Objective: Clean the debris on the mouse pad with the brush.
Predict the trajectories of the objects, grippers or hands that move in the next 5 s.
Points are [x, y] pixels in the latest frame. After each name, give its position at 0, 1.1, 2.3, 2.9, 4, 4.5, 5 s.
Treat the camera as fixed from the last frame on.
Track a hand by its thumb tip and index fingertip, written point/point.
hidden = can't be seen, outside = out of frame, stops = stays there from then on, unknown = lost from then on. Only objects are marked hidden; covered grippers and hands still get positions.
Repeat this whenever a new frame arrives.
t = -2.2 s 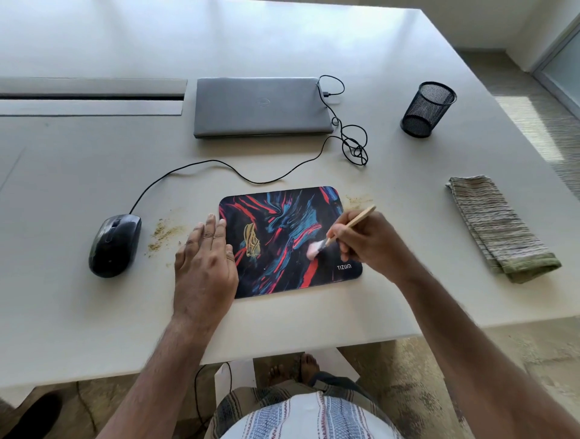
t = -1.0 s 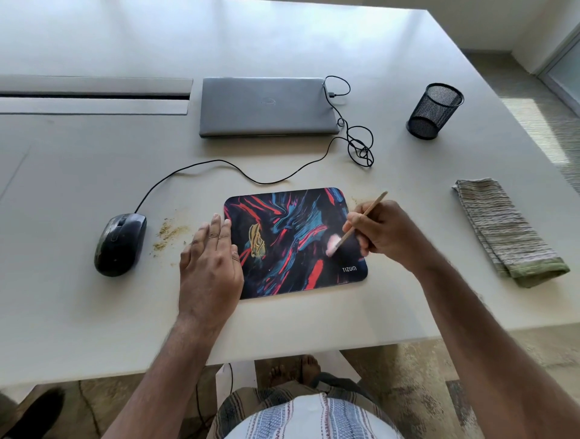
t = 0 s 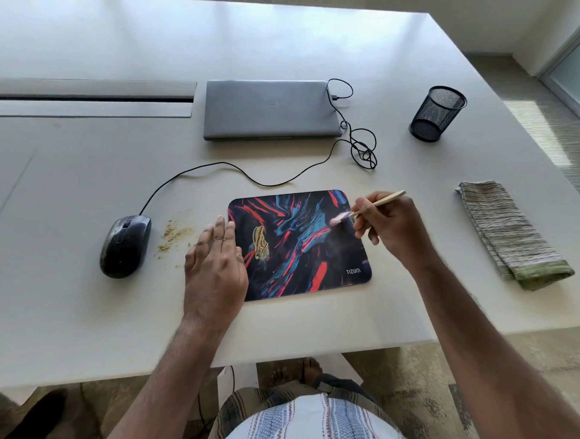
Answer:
wooden-handled brush: [364, 209] [330, 194] [295, 196] [293, 188] [345, 217] [326, 249] [363, 224]
right hand: [358, 200]/[353, 214] [319, 190]/[321, 204] [290, 187]/[290, 195] [289, 184]/[290, 190] [334, 206]/[339, 229] [321, 236]/[327, 258] [358, 210]/[361, 237]

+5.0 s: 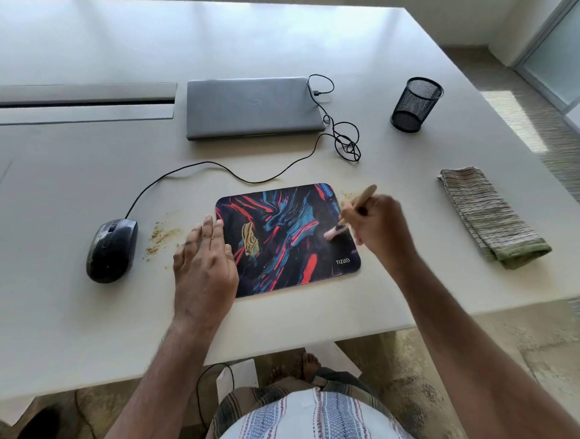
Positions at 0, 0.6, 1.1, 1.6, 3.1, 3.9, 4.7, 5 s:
wooden-handled brush: [350, 215] [336, 206] [341, 190] [335, 194] [334, 172] [342, 176] [338, 194] [314, 225]
right hand: [344, 201]/[349, 227] [329, 194]/[331, 215] [330, 186]/[331, 206] [326, 184]/[326, 203] [324, 164]/[323, 179] [334, 171]/[333, 185] [325, 194]/[322, 203] [305, 222]/[316, 233]

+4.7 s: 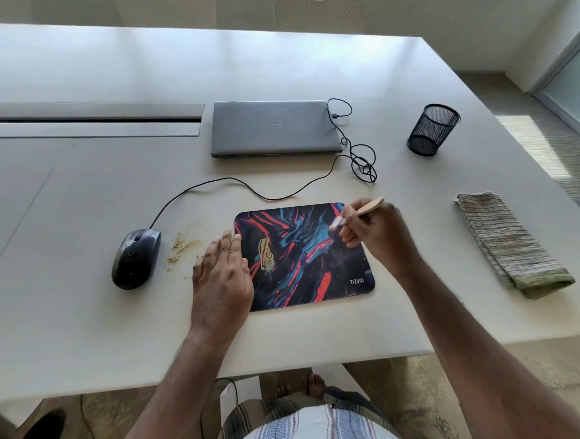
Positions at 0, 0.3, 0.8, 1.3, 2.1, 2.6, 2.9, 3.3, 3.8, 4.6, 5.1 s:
wooden-handled brush: [354, 215] [330, 244] [326, 240] [313, 267] [355, 269] [377, 263] [394, 270] [406, 236] [375, 199] [371, 211] [381, 218]
right hand: [341, 214]/[338, 222] [321, 241]/[331, 251] [317, 237]/[319, 249] [303, 259]/[303, 268] [340, 259]/[344, 272] [362, 256]/[373, 272] [377, 261]/[385, 277] [394, 227]/[392, 240] [364, 197]/[364, 203] [363, 212]/[364, 219] [372, 214]/[372, 222]

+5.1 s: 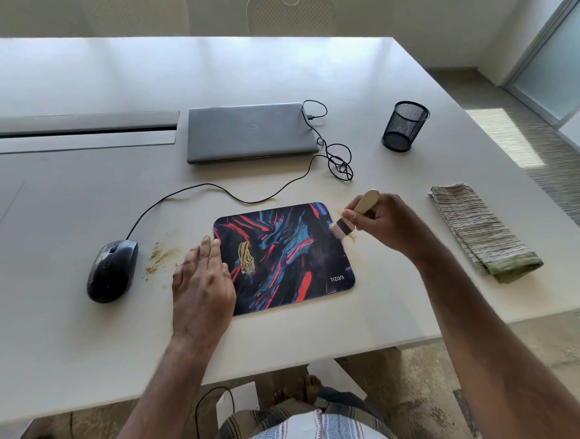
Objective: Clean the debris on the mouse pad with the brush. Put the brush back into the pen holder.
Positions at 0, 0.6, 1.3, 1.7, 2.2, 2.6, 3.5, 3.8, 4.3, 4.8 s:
wooden-handled brush: [354, 215] [379, 240] [391, 217] [401, 203] [437, 139] [448, 97] [417, 121] stops
striped cloth with green border: [482, 232] [482, 232] [482, 232] [482, 232] [482, 232] [482, 232] [482, 232] [482, 232] [484, 235] [484, 210]
left hand: [220, 269]/[210, 245] [220, 269]/[211, 244] [236, 252]/[231, 229] [308, 221]/[294, 200] [354, 205]/[333, 185] [367, 202]/[345, 182] [385, 203]/[377, 185] [403, 209]/[396, 188] [428, 216]/[422, 188] [487, 225]/[462, 168]
right hand: [347, 211]/[348, 219] [370, 238]/[371, 244] [396, 208]/[392, 214] [413, 193]/[413, 194] [456, 129]/[453, 131] [467, 86]/[460, 91] [461, 134]/[466, 132] [476, 203]/[489, 202] [485, 220]/[501, 226] [490, 205]/[484, 195]

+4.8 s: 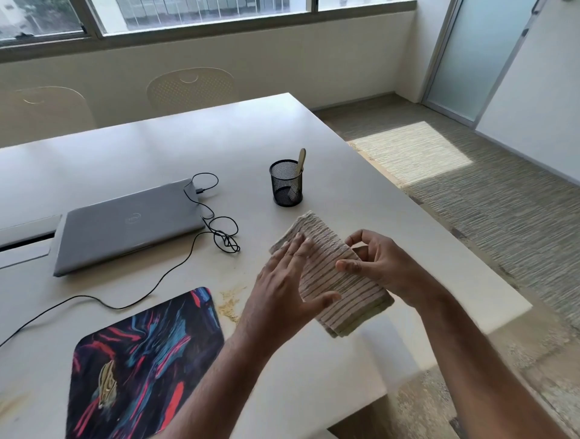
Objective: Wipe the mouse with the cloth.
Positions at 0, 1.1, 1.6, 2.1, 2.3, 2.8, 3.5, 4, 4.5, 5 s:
striped cloth with green border: [333, 274] [226, 319] [118, 338] [13, 379] outside outside outside outside outside outside
left hand: [336, 291]/[307, 234] [231, 309]/[219, 299] [121, 326]/[118, 316] outside outside outside outside outside outside outside
right hand: [340, 266]/[343, 251] [237, 303]/[233, 285] [122, 326]/[127, 308] [33, 367]/[34, 342] [25, 377]/[15, 354] outside outside outside outside outside

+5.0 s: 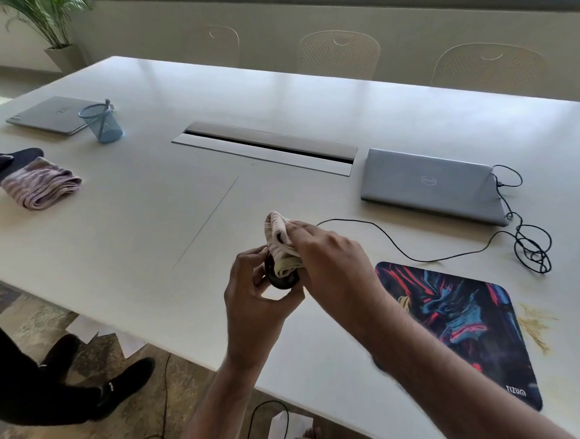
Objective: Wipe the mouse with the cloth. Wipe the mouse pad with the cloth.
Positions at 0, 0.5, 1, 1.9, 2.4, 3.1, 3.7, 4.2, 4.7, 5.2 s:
striped cloth with green border: [284, 244] [328, 202] [264, 271] [277, 272] [313, 244] [348, 210] [377, 221] [413, 251] [441, 283] [440, 338]
black wired mouse: [281, 270] [285, 261] [300, 238] [293, 256] [290, 265] [288, 255] [284, 263] [277, 269] [282, 271] [289, 273]
left hand: [306, 287]/[278, 253] [299, 293]/[268, 263] [315, 277]/[294, 239] [304, 272]/[288, 263] [319, 279]/[289, 254] [307, 278]/[274, 260] [300, 285]/[265, 268] [294, 284]/[262, 271] [296, 289]/[260, 278] [368, 322]/[354, 284]
right hand: [298, 264]/[286, 235] [344, 224]/[331, 209] [285, 288]/[270, 246] [294, 268]/[300, 238] [307, 257]/[321, 228] [333, 230]/[343, 202] [372, 235]/[383, 215] [409, 256]/[417, 244] [433, 295]/[456, 291] [443, 357]/[432, 318]

